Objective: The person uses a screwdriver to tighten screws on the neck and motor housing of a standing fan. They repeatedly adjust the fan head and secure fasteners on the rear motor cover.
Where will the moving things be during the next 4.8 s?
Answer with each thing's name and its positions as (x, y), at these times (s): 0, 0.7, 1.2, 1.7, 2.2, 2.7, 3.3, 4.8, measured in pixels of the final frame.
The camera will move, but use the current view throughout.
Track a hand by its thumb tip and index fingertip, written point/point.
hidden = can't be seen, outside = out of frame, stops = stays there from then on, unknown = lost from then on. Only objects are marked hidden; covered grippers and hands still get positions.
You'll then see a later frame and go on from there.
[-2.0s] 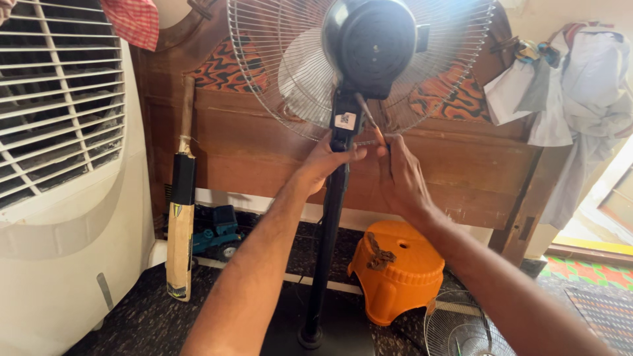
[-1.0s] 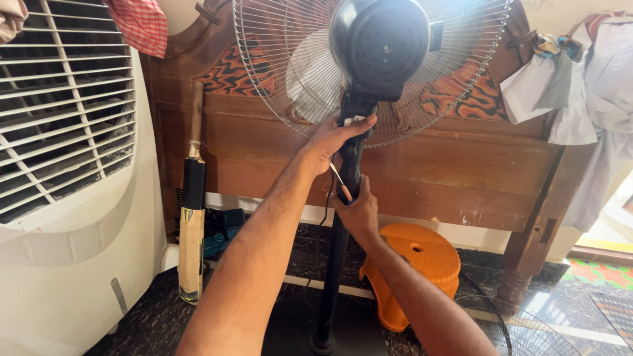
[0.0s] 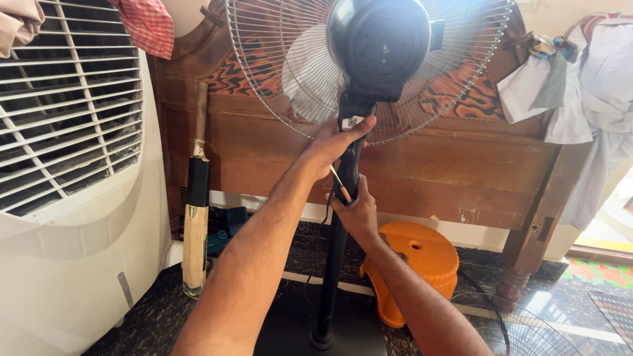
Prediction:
blue-handled screwdriver: (342, 188) (344, 188) (389, 220) (417, 239) (421, 241) (414, 243) hidden (413, 261)
small brown cloth rag: hidden hidden hidden hidden (383, 234) (387, 238) (401, 221) (373, 74)
left hand: (372, 120)/(365, 123) (371, 119)/(362, 125) (384, 164)/(354, 133) (409, 235)/(409, 217) (402, 254)/(404, 245) (399, 240)/(401, 239) (398, 210)/(401, 205) (356, 175)/(343, 167)
right hand: (328, 196)/(346, 181) (326, 196)/(339, 182) (357, 202)/(363, 188) (409, 235)/(406, 236) (423, 251)/(425, 244) (417, 251)/(422, 246) (412, 214)/(398, 214) (369, 120)/(367, 77)

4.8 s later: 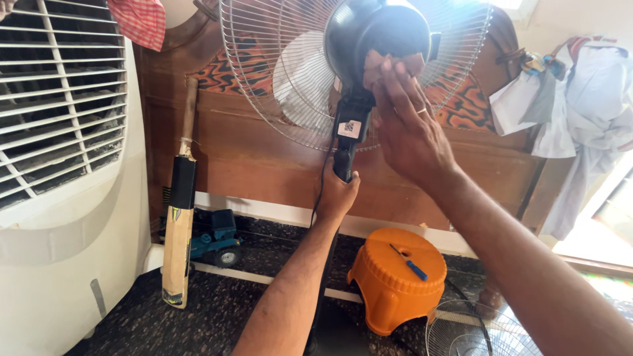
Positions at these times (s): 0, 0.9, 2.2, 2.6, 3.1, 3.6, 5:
small brown cloth rag: (392, 67) hidden (343, 109) (364, 114) (337, 106) (365, 131) (403, 113)
right hand: (378, 116)/(380, 72) (345, 51)/(352, 39) (358, 136)/(336, 116) (385, 135)/(361, 114) (352, 139)/(331, 107) (384, 147)/(370, 138) (412, 123)/(405, 124)

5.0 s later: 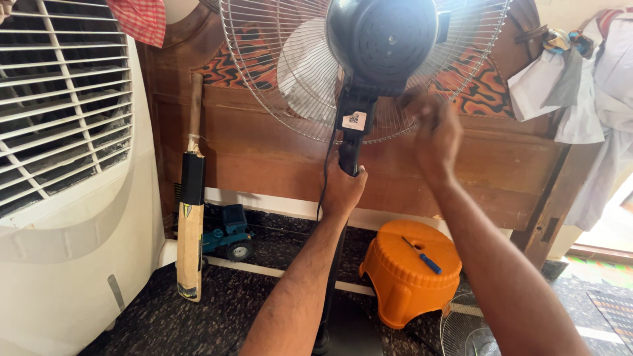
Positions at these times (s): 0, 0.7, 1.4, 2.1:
small brown cloth rag: (413, 103) (434, 67) (407, 98) (385, 125)
right hand: (422, 114)/(415, 115) (441, 66)/(438, 63) (396, 115)/(397, 108) (386, 126)/(381, 118)

